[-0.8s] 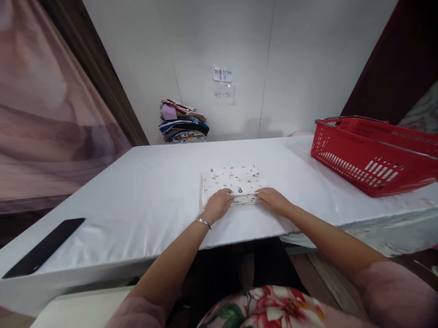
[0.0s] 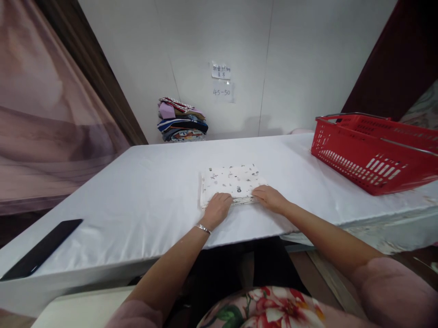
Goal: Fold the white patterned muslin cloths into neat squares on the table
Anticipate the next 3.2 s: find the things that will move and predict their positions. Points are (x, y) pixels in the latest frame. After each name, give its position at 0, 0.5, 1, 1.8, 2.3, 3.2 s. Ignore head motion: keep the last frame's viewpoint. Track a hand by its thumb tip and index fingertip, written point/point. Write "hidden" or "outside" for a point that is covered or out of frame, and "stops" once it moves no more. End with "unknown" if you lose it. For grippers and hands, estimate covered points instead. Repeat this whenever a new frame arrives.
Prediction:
left hand: (230, 202)/(233, 203) (230, 203)/(233, 202) (232, 205)/(235, 204) (231, 208)/(236, 204) (202, 201)/(203, 205) (204, 202)/(202, 206)
right hand: (255, 197)/(250, 197) (250, 202)/(243, 196) (247, 206)/(241, 194) (251, 187)/(252, 181) (239, 205)/(236, 192) (242, 203)/(238, 193)

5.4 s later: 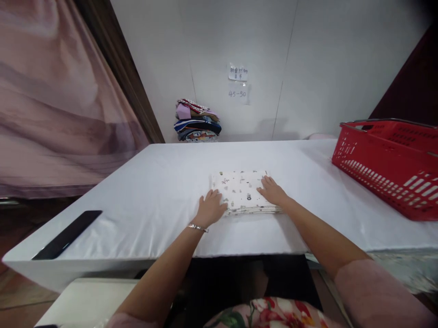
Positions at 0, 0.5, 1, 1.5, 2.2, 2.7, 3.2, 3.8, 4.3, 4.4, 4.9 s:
left hand: (228, 201)/(225, 194) (228, 182)/(221, 174) (229, 182)/(221, 175) (228, 182)/(222, 175) (228, 182)/(222, 174) (219, 186)/(212, 180) (265, 207)/(265, 199) (277, 207)/(277, 200) (276, 206)/(277, 201) (277, 207)/(277, 202) (263, 210)/(265, 204)
right hand: (258, 189)/(261, 181) (258, 190)/(260, 182) (248, 180)/(251, 172) (230, 179)/(233, 170) (258, 185)/(260, 176) (278, 192)/(280, 193) (287, 206)/(284, 197) (282, 208)/(280, 196) (284, 207)/(282, 191) (285, 208)/(280, 194) (286, 210)/(279, 198)

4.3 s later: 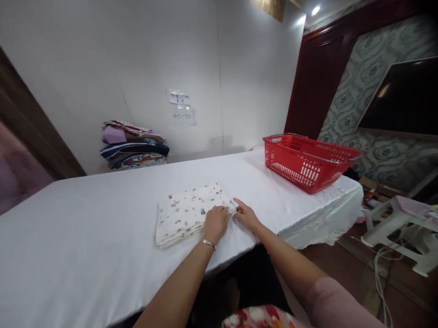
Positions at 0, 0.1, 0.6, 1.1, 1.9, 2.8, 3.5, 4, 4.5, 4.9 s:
left hand: (229, 215)/(230, 210) (230, 215)/(230, 211) (218, 223)/(219, 216) (168, 246)/(169, 234) (162, 243)/(169, 236) (169, 235)/(162, 242) (161, 238)/(160, 243) (161, 243)/(159, 246) (162, 240)/(159, 240) (162, 240)/(160, 238)

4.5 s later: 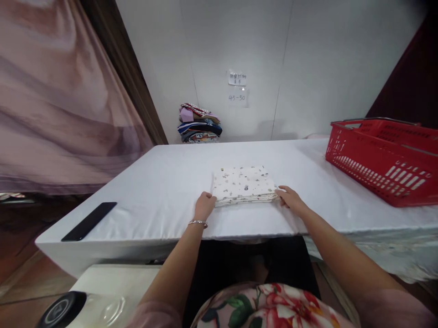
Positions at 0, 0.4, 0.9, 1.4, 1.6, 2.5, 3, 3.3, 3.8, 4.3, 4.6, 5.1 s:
stack of folded white patterned muslin cloths: (242, 184) (243, 184) (242, 184) (243, 183) (244, 184) (242, 184) (251, 186) (258, 187) (261, 186) (252, 178) stops
left hand: (214, 198)/(212, 197) (214, 197)/(212, 196) (215, 197)/(213, 196) (216, 197)/(213, 196) (216, 198)/(213, 196) (217, 194)/(212, 193) (233, 203)/(228, 200) (241, 204)/(240, 206) (232, 183)/(230, 180) (232, 186)/(229, 179) (230, 191)/(234, 183) (232, 189)/(235, 185)
right hand: (276, 189)/(277, 190) (276, 192)/(276, 189) (277, 194)/(275, 189) (280, 197)/(276, 192) (280, 197)/(277, 193) (270, 188)/(269, 185) (280, 184)/(281, 172) (288, 179)/(288, 171) (283, 175)/(285, 175) (265, 164)/(263, 160) (261, 189)/(258, 189) (260, 194)/(257, 194)

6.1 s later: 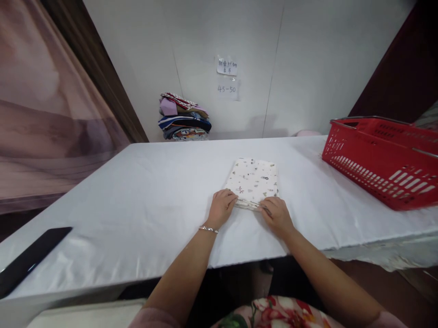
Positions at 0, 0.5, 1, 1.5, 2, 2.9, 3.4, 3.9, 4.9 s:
left hand: (236, 199)/(240, 198) (238, 201)/(242, 201) (244, 203)/(247, 202) (243, 203)/(246, 204) (243, 203)/(245, 204) (224, 200)/(228, 196) (222, 199)/(226, 195) (223, 200)/(227, 195) (222, 203)/(226, 194)

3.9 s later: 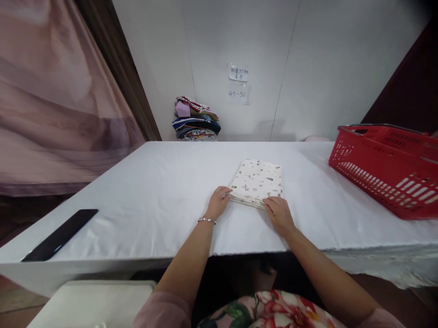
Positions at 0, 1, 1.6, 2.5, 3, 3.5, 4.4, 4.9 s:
left hand: (229, 196)/(233, 191) (228, 199)/(232, 190) (230, 200)/(232, 188) (237, 201)/(234, 187) (242, 201)/(234, 186) (240, 194)/(235, 184) (228, 193)/(231, 189) (229, 195)/(231, 186)

